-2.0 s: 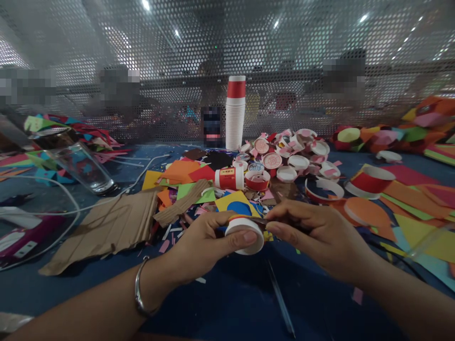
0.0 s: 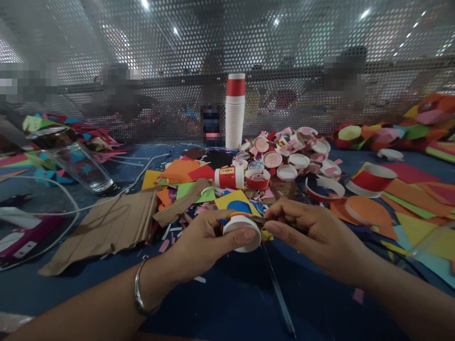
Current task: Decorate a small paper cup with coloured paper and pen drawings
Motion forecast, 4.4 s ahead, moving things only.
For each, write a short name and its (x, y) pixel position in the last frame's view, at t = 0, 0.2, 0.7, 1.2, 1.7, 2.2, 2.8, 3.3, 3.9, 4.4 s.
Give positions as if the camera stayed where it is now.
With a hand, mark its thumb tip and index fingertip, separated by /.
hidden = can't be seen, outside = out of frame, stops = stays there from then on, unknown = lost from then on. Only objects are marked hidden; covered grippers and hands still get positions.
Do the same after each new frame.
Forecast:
left hand: (263, 231)/(262, 234) (261, 232)/(262, 238) (268, 237)/(272, 239) (267, 239)/(273, 238) (260, 235)/(261, 234) (263, 241)/(264, 239) (262, 229)/(260, 233) (265, 233)/(261, 237) (260, 234)/(260, 234) (261, 240)/(261, 238)

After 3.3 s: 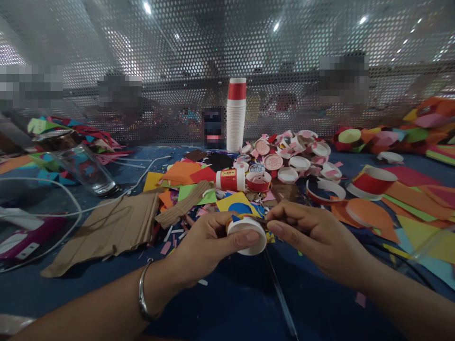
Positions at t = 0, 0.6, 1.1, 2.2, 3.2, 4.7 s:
left hand: (267, 235)/(263, 239) (263, 236)/(262, 236) (263, 242)/(263, 240) (263, 240)/(262, 241) (266, 247)/(251, 250) (261, 231)/(263, 244)

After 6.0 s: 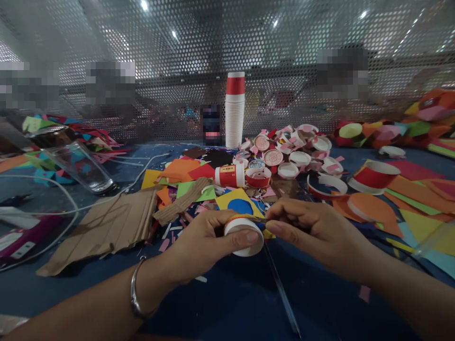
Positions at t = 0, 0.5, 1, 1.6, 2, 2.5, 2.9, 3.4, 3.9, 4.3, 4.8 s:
left hand: (268, 237)/(268, 237) (268, 238)/(265, 241) (266, 243)/(258, 245) (266, 249)/(252, 248) (267, 244)/(262, 235) (264, 242)/(260, 233) (266, 250)/(259, 243) (259, 235)/(251, 235) (263, 241)/(253, 239) (264, 244)/(259, 239) (267, 252)/(259, 243)

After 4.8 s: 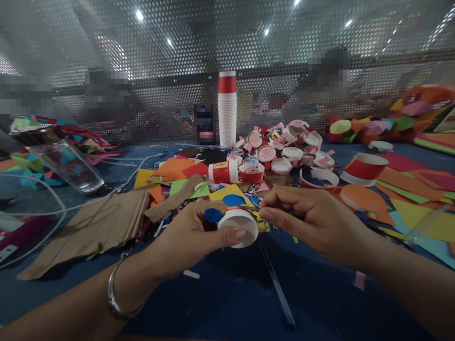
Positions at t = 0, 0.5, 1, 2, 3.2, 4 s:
cut-down white paper cup with coloured trim: (237, 228) (233, 221) (234, 222) (228, 203) (232, 213) (214, 261)
small metal scissors: (258, 209) (259, 200) (262, 216) (267, 195) (267, 199) (294, 217)
left hand: (257, 240)/(249, 233) (238, 228)/(239, 224) (240, 229)/(244, 231) (232, 205)/(229, 195) (239, 213)/(235, 204) (235, 255)/(228, 232)
right hand: (257, 208)/(263, 223) (258, 202)/(259, 209) (246, 238)/(251, 220) (249, 202)/(260, 206) (254, 199)/(256, 201) (292, 219)/(307, 221)

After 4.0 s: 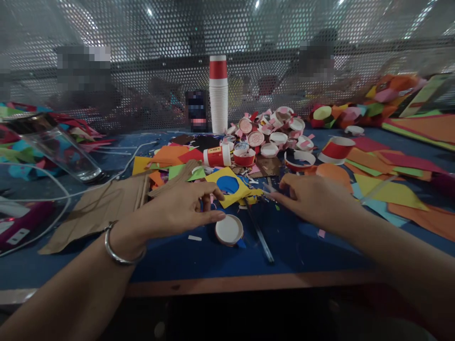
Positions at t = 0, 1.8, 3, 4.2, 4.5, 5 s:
yellow paper with a round hole: (227, 186) (226, 180) (225, 168) (234, 187) (236, 189) (231, 179)
left hand: (229, 218)/(222, 205) (214, 177)/(208, 176) (213, 166)/(212, 167) (246, 209)/(229, 186) (250, 217)/(238, 180) (234, 188)/(233, 185)

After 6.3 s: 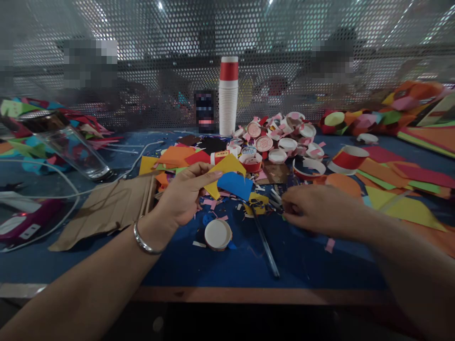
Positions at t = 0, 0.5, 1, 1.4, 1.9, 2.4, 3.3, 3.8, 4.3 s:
yellow paper with a round hole: (225, 172) (231, 179) (231, 185) (233, 188) (234, 200) (234, 205) (239, 178) (250, 191) (249, 200)
small metal scissors: (282, 202) (273, 188) (259, 166) (258, 169) (253, 177) (251, 184) hidden hidden hidden
left hand: (226, 173)/(215, 172) (235, 181)/(223, 183) (239, 186)/(233, 187) (243, 189)/(236, 189) (244, 193)/(241, 198) (238, 208)/(237, 211) (239, 181)/(230, 186) (256, 196)/(242, 199) (256, 199)/(243, 202)

